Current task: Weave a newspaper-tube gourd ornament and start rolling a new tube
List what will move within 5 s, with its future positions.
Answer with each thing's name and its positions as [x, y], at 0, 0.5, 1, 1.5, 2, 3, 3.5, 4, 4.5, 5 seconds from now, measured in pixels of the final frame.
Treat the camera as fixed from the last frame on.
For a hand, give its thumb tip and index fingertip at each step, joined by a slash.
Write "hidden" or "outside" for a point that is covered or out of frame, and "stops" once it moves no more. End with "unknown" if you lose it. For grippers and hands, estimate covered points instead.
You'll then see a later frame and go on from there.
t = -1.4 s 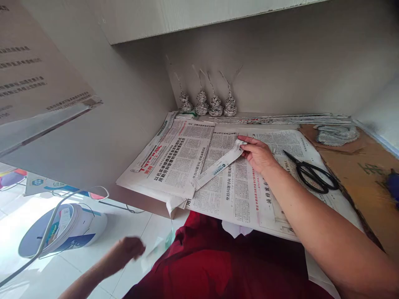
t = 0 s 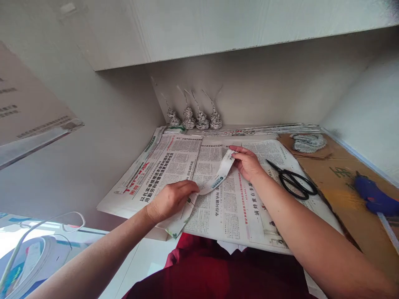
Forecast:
newspaper strip for rolling into a tube: [212, 184] [214, 191] [214, 197] [220, 198] [224, 197] [224, 197] [223, 199] [223, 197] [223, 197] [221, 181]
long newspaper strip with blue-green and red print: hidden [200, 196] [188, 150] [190, 144] [171, 163] [164, 168] [162, 165] [159, 162] stops
left hand: [190, 191]/[200, 191] [193, 195]/[199, 197] [159, 153]/[157, 151] [156, 143]/[154, 142] [140, 169]/[132, 181] [161, 140]/[157, 137] [172, 146]/[170, 144] [193, 180]/[199, 176] [188, 173]/[199, 164] [221, 153]/[221, 150]
right hand: [231, 155]/[230, 147] [231, 153]/[231, 145] [226, 153]/[229, 146] [229, 157]/[230, 147] [229, 159]/[230, 144] [227, 159]/[226, 146] [227, 160]/[227, 147] [227, 159]/[227, 147] [228, 159]/[227, 147] [223, 159]/[224, 144]

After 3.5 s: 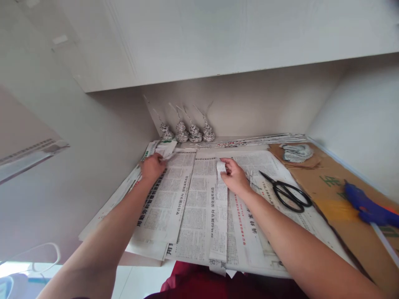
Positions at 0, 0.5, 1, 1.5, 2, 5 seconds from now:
newspaper strip for rolling into a tube: [219, 216] [219, 214] [219, 215] [215, 197] [217, 210] [215, 216]
left hand: [165, 161]/[163, 159] [187, 198]/[193, 192] [182, 191]/[192, 179] [214, 167]/[214, 164] [222, 164]/[222, 169] [230, 173]/[227, 174]
right hand: [221, 173]/[220, 160] [221, 173]/[219, 161] [221, 173]/[220, 161] [216, 174]/[216, 158] [218, 169]/[221, 157] [292, 154]/[296, 150]

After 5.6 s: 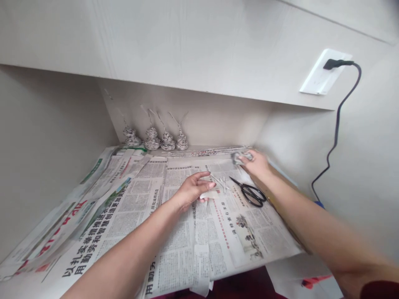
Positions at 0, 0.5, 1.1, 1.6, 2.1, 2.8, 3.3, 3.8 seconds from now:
crumpled grey cloth: [243, 157] [215, 176] [222, 187] [223, 184] [222, 184] [222, 183] [222, 182] [226, 177]
left hand: [217, 184]/[211, 174] [218, 183]/[214, 182] [219, 192]/[208, 185] [219, 185]/[208, 183] [215, 186]/[212, 188] [216, 186]/[209, 185] [216, 183]/[209, 185] [214, 174]/[215, 179]
right hand: [239, 157]/[241, 158] [220, 178]/[218, 173] [219, 185]/[222, 184] [221, 176]/[222, 174] [220, 171]/[221, 175] [221, 174]/[223, 173] [222, 167]/[220, 174] [227, 173]/[225, 171]

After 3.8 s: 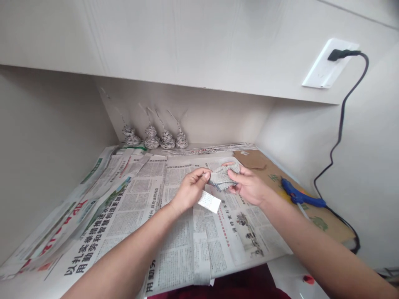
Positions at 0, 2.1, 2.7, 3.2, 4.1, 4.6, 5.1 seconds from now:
newspaper strip for rolling into a tube: [200, 231] [200, 224] [200, 224] [199, 217] [197, 212] stops
crumpled grey cloth: [224, 175] [252, 156] [256, 156] [259, 156] stops
left hand: [214, 173]/[215, 177] [217, 182]/[214, 185] [217, 182]/[215, 185] [209, 173]/[207, 174] [207, 171]/[204, 178] [208, 173]/[205, 177] [209, 176]/[208, 178]
right hand: [227, 171]/[225, 169] [243, 163]/[252, 158] [248, 163]/[253, 158] [207, 166]/[203, 168] [207, 172]/[201, 173] [206, 172]/[202, 175] [208, 172]/[204, 173]

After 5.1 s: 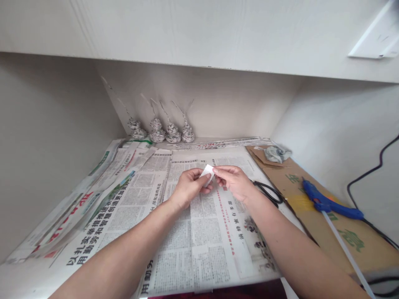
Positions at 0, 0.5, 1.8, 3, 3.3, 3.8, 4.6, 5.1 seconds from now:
newspaper strip for rolling into a tube: [199, 214] [200, 216] [202, 218] [203, 220] [204, 220] [204, 222] [207, 220] [207, 218]
left hand: [214, 175]/[213, 176] [218, 177]/[215, 180] [220, 177]/[218, 182] [223, 182]/[223, 188] [222, 183]/[225, 190] [225, 186]/[226, 192] stops
right hand: [213, 170]/[209, 171] [213, 170]/[211, 172] [211, 172]/[214, 177] [212, 172]/[215, 177] [213, 170]/[220, 177] [212, 171]/[220, 177] [215, 169]/[219, 175] [215, 171]/[214, 175]

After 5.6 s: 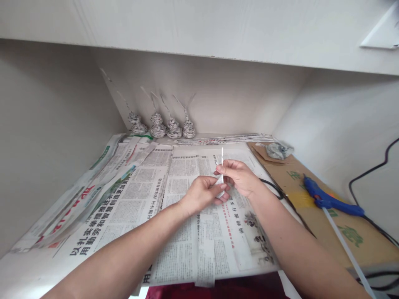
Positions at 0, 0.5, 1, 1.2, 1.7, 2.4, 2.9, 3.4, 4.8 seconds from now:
newspaper strip for rolling into a tube: [209, 211] [215, 200] [220, 195] [219, 194] [223, 203] [222, 202] [221, 193] [221, 193] [226, 198]
left hand: [229, 183]/[229, 189] [228, 184]/[228, 189] [228, 185]/[229, 191] [228, 185]/[228, 191] [232, 198]/[232, 207] [233, 198]/[231, 206] [228, 189]/[228, 195] [230, 188]/[229, 195] [235, 206]/[232, 214]
right hand: [217, 167]/[221, 172] [216, 169]/[216, 173] [217, 168]/[222, 172] [217, 169]/[222, 173] [232, 152]/[234, 159] [233, 154]/[230, 156] [219, 171]/[219, 173] [217, 169]/[218, 174] [241, 149]/[240, 151]

